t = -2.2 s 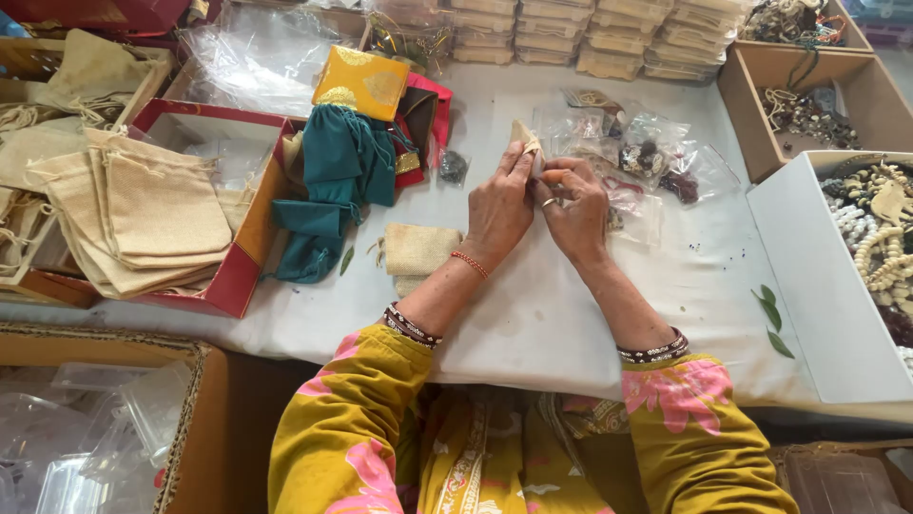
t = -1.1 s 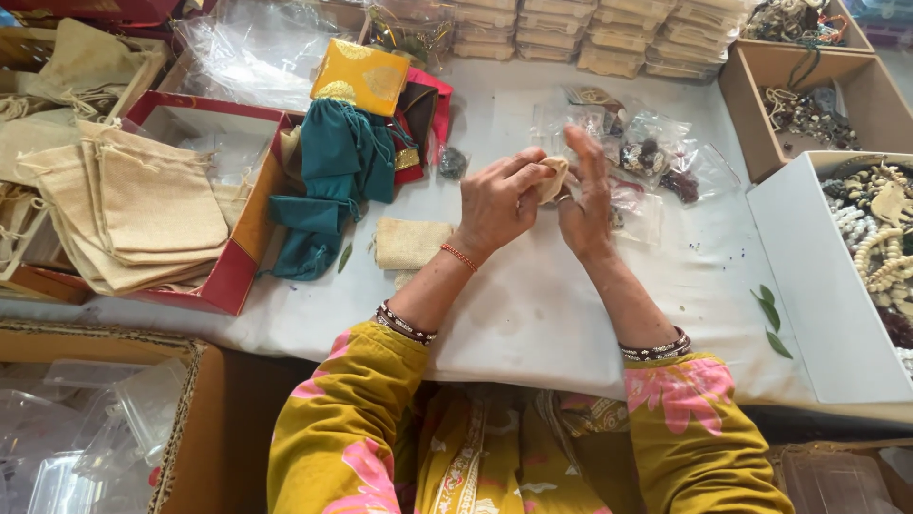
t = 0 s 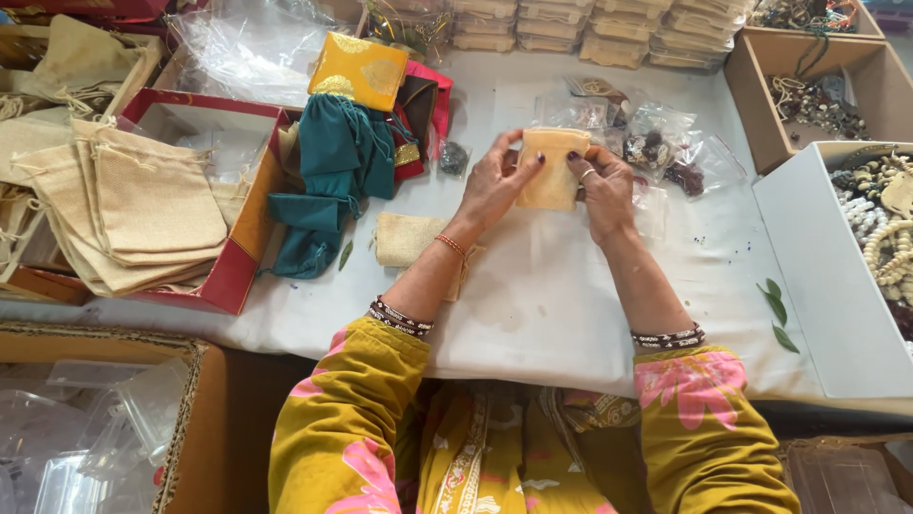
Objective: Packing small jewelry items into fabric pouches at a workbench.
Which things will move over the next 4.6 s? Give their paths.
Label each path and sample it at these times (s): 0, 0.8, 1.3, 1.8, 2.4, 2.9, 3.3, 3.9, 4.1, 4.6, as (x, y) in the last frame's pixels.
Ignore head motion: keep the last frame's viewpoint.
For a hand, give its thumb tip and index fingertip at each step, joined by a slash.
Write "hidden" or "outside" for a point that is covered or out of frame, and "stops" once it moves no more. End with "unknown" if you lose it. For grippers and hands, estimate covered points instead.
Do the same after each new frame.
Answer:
small beige drawstring pouch: (551, 168) (535, 181) (537, 177) (527, 177) (547, 180) (539, 184) (523, 177) (537, 184) stops
left hand: (540, 157)/(527, 133) (507, 176)/(526, 171) (520, 145)/(530, 141) (510, 166)/(500, 142) (532, 171)/(546, 141) (534, 172)/(538, 160) (517, 155)/(524, 153) (536, 174)/(538, 158) (535, 183)/(538, 160) (531, 176)/(534, 165)
right hand: (573, 154)/(569, 155) (567, 178)/(553, 159) (558, 165)/(556, 158) (538, 189)/(539, 164) (561, 162)/(558, 157) (558, 161)/(558, 155) (551, 177)/(535, 165) (559, 165)/(558, 157) (568, 182)/(564, 153) (557, 171)/(568, 142)

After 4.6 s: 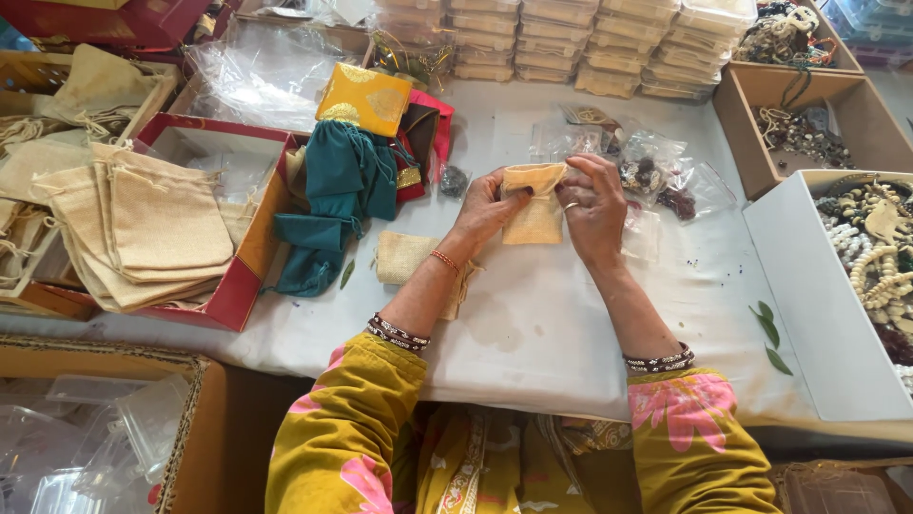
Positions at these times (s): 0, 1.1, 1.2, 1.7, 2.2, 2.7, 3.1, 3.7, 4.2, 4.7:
small beige drawstring pouch: (532, 204) (533, 200) (534, 201) (534, 206) (534, 212) (533, 205) (531, 205) (526, 208) (518, 189) (525, 206)
left hand: (531, 193)/(534, 182) (497, 183)/(510, 174) (498, 186)/(505, 174) (511, 187)/(515, 157) (525, 204)/(535, 173) (514, 193)/(500, 152) (519, 198)/(504, 153) (509, 194)/(512, 185) (502, 177)/(512, 173) (531, 193)/(526, 165)
right hand: (557, 188)/(567, 160) (598, 169)/(595, 165) (590, 170)/(590, 165) (544, 197)/(545, 182) (548, 199)/(540, 183) (554, 197)/(567, 161) (554, 200)/(551, 180) (562, 213)/(543, 193) (535, 201)/(534, 180) (535, 190)/(542, 190)

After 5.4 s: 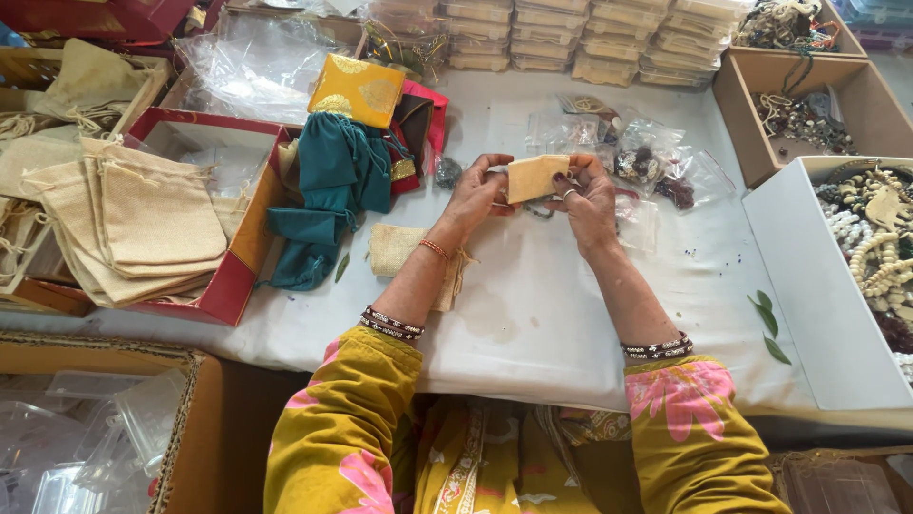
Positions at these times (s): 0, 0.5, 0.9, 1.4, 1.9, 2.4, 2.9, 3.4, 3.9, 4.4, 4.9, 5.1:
small beige drawstring pouch: (536, 178) (529, 188) (522, 185) (416, 181) (395, 208) (385, 204) stops
beige drawstring pouch: (161, 207) (161, 207) (161, 207) (161, 207) (161, 207) (164, 205) (179, 181) (447, 146) (516, 157) (518, 180) (516, 175) (481, 130)
left hand: (507, 174)/(512, 163) (505, 159)/(522, 157) (519, 180)/(521, 156) (401, 165)/(412, 154) (378, 187)/(385, 185) (137, 169)/(108, 137) (164, 164)/(152, 162) (478, 162)/(482, 154) (526, 180)/(505, 127) (512, 180)/(509, 150) (509, 173)/(505, 158) (488, 154)/(480, 148)
right hand: (556, 176)/(563, 162) (545, 181)/(556, 161) (541, 178)/(547, 170) (540, 176)/(542, 178) (536, 176)/(538, 180) (537, 176)/(539, 182) (539, 175)/(539, 177) (518, 196)/(526, 163) (523, 197)/(526, 188) (526, 190)/(526, 188) (529, 190)/(529, 188) (556, 165)/(561, 162)

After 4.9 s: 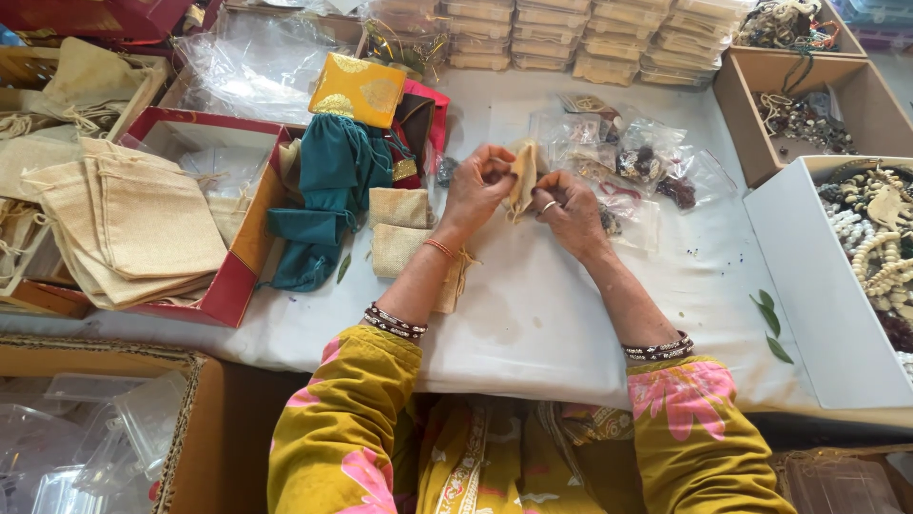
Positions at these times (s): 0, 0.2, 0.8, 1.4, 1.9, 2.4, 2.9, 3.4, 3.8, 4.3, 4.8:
beige drawstring pouch: (524, 177) (490, 132) (503, 141) (492, 166) (495, 163) (501, 166) (497, 167) (494, 161) (519, 167) (517, 164) (530, 179)
dark bead string: (533, 193) (533, 193) (527, 205) (533, 192) (515, 194) (537, 195) (540, 193) (530, 200) (559, 199) (519, 181) hidden
left hand: (516, 174)/(512, 160) (495, 156)/(488, 150) (485, 167)/(487, 135) (522, 211)/(522, 193) (514, 195)/(508, 174) (525, 206)/(533, 172) (524, 201)/(527, 166) (518, 201)/(520, 160) (530, 219)/(551, 174) (508, 186)/(506, 151) (523, 203)/(537, 181)
right hand: (535, 192)/(535, 189) (563, 167)/(568, 163) (530, 213)/(514, 195) (532, 191)/(533, 167) (526, 203)/(515, 176) (532, 193)/(552, 166) (530, 192)/(551, 181) (529, 198)/(526, 185) (536, 198)/(557, 172) (535, 191)/(540, 165) (532, 200)/(550, 178)

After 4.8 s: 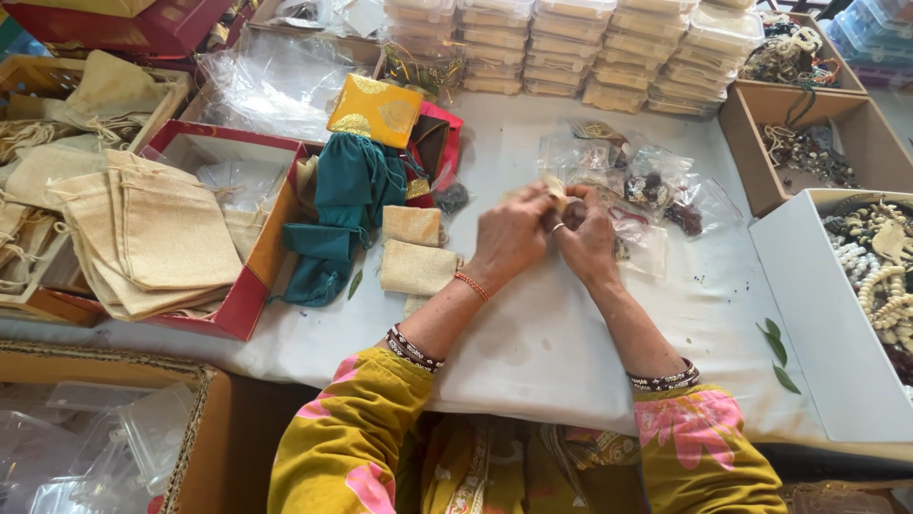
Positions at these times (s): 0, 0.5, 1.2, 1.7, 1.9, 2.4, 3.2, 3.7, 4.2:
beige drawstring pouch: (546, 196) (534, 180) (586, 191) (577, 191) (577, 192) (567, 221) (553, 194) (548, 200) (446, 213)
left hand: (540, 219)/(554, 198) (519, 197)/(537, 179) (553, 194)/(552, 173) (551, 184)/(551, 181) (556, 201)/(558, 190) (537, 212)/(557, 200) (517, 168)/(531, 172) (534, 194)/(536, 176) (441, 194)/(444, 177)
right hand: (547, 216)/(565, 196) (575, 207)/(583, 178) (611, 190)/(611, 172) (571, 204)/(566, 192) (578, 199)/(573, 187) (581, 203)/(586, 202) (560, 202)/(560, 192) (592, 185)/(568, 185) (577, 182)/(557, 192)

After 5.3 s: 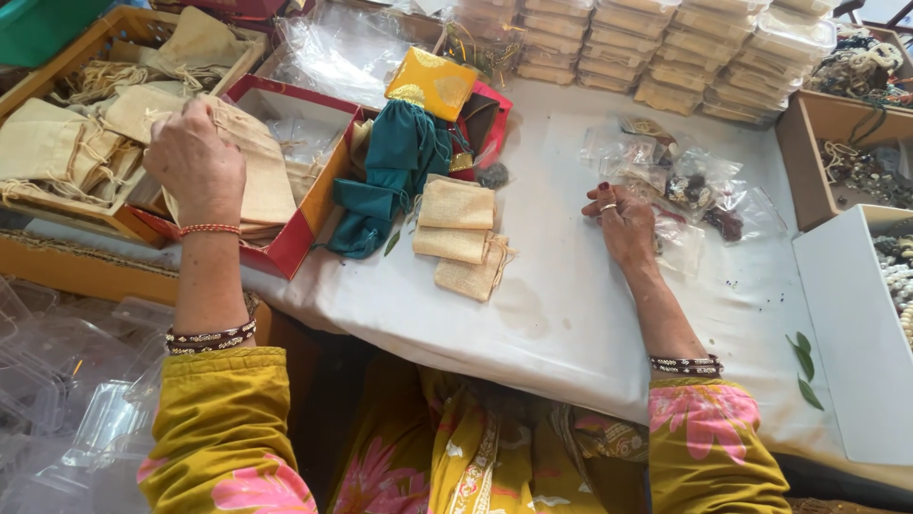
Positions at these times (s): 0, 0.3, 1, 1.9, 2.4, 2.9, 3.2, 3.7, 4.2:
beige drawstring pouch: (250, 168) (260, 159) (617, 162) (608, 182) (604, 163) (592, 147) (586, 132) (588, 142) (592, 153)
clear plastic bag of mottled beads: (678, 247) (678, 247) (678, 247) (678, 247) (678, 247) (678, 247) (640, 180) (623, 176) (627, 184)
left hand: (218, 143)/(209, 122) (239, 123)/(223, 114) (611, 161)/(611, 135) (593, 182)/(598, 191) (576, 175)/(571, 166) (565, 161)/(566, 147) (583, 185)/(572, 120) (603, 200)/(581, 125) (598, 200)/(586, 143)
right hand: (603, 183)/(590, 196) (604, 184)/(593, 196) (617, 180)/(614, 183) (612, 194)/(610, 189) (618, 179)/(624, 178) (668, 218)/(690, 205) (633, 188)/(641, 173) (644, 179)/(648, 160) (622, 197)/(624, 184)

